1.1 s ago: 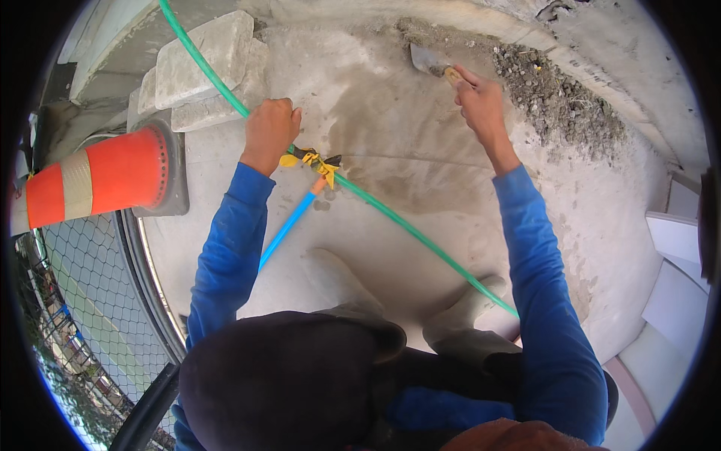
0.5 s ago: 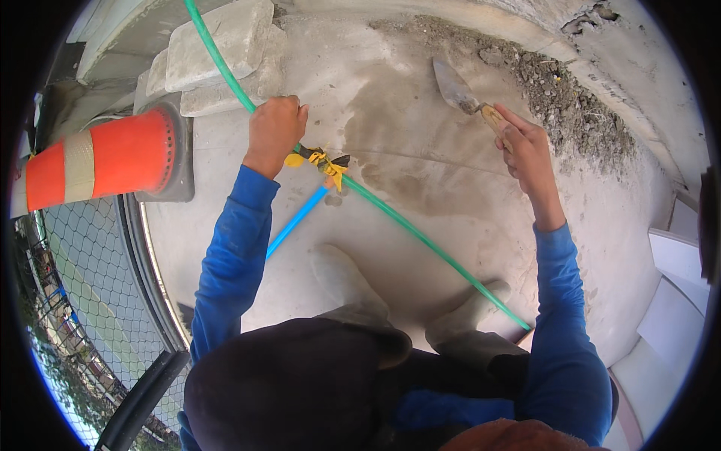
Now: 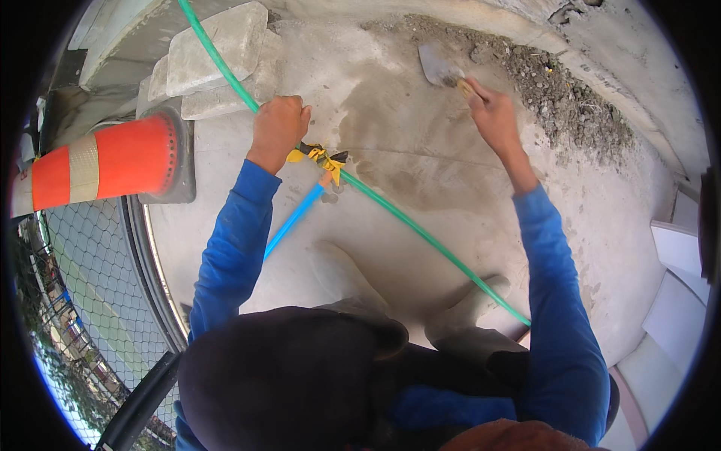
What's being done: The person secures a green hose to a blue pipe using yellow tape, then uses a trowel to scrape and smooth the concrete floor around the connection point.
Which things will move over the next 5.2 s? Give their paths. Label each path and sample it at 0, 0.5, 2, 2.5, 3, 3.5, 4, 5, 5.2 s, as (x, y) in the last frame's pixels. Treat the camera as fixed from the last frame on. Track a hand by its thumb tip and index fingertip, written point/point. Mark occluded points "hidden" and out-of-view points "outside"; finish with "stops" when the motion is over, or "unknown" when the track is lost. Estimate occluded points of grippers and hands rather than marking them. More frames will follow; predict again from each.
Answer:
metal trowel with wooden handle: (446, 73) (402, 87) (388, 76) (339, 116) (415, 75) (368, 72) (418, 66) (340, 65) (336, 57)
left hand: (308, 111)/(295, 117) (299, 112)/(287, 120) (306, 108)/(295, 115) (296, 111)/(287, 117) (293, 117)/(283, 124) (299, 116)/(289, 123) (298, 117)/(287, 125) (300, 116)/(289, 123) (304, 115)/(294, 122)
right hand: (473, 99)/(469, 83) (441, 115)/(434, 97) (437, 102)/(427, 103) (377, 131)/(373, 121) (449, 99)/(448, 87) (386, 84)/(387, 72) (435, 95)/(438, 84) (354, 75)/(359, 71) (351, 76)/(357, 67)

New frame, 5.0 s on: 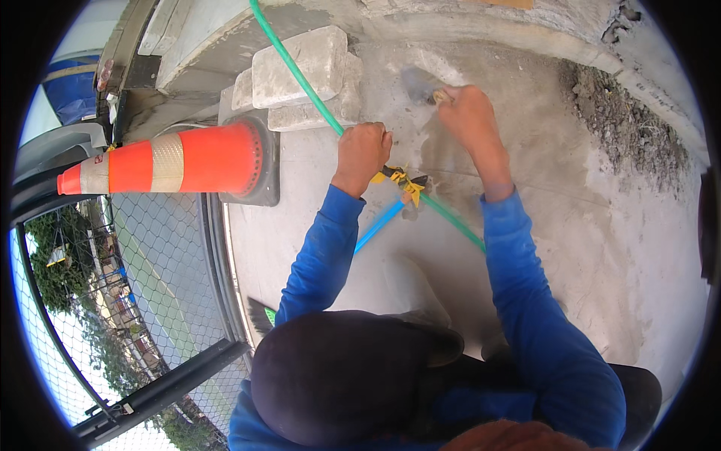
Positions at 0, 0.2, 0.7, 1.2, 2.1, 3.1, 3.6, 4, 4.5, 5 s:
metal trowel with wooden handle: (427, 89) (423, 80) (453, 75) (443, 108) (595, 181) (614, 145) (562, 98) (471, 102) (547, 127) (611, 203)
green hose with yellow tape: (402, 180) (403, 179) (404, 179) (402, 174) (418, 155) (424, 151) stops
broom with orange-tipped blue handle: (374, 229) (374, 229) (374, 229) (374, 229) (374, 229) (380, 220) (375, 215) (386, 218) (374, 217) (367, 201)
left hand: (390, 133)/(380, 139) (394, 133)/(384, 138) (396, 131)/(386, 137) (389, 128)/(379, 133) (405, 144)/(406, 132) (389, 220)/(381, 210) (381, 218)/(372, 214) (392, 220)/(383, 218) (378, 220)/(366, 226) (373, 205)/(362, 212)
right hand: (441, 99)/(445, 96) (437, 99)/(442, 90) (487, 85)/(476, 87) (479, 116)/(473, 118) (610, 208)/(621, 208) (620, 171)/(620, 189) (574, 123)/(580, 136) (503, 119)/(510, 117) (562, 159)/(570, 159) (629, 239)/(635, 226)

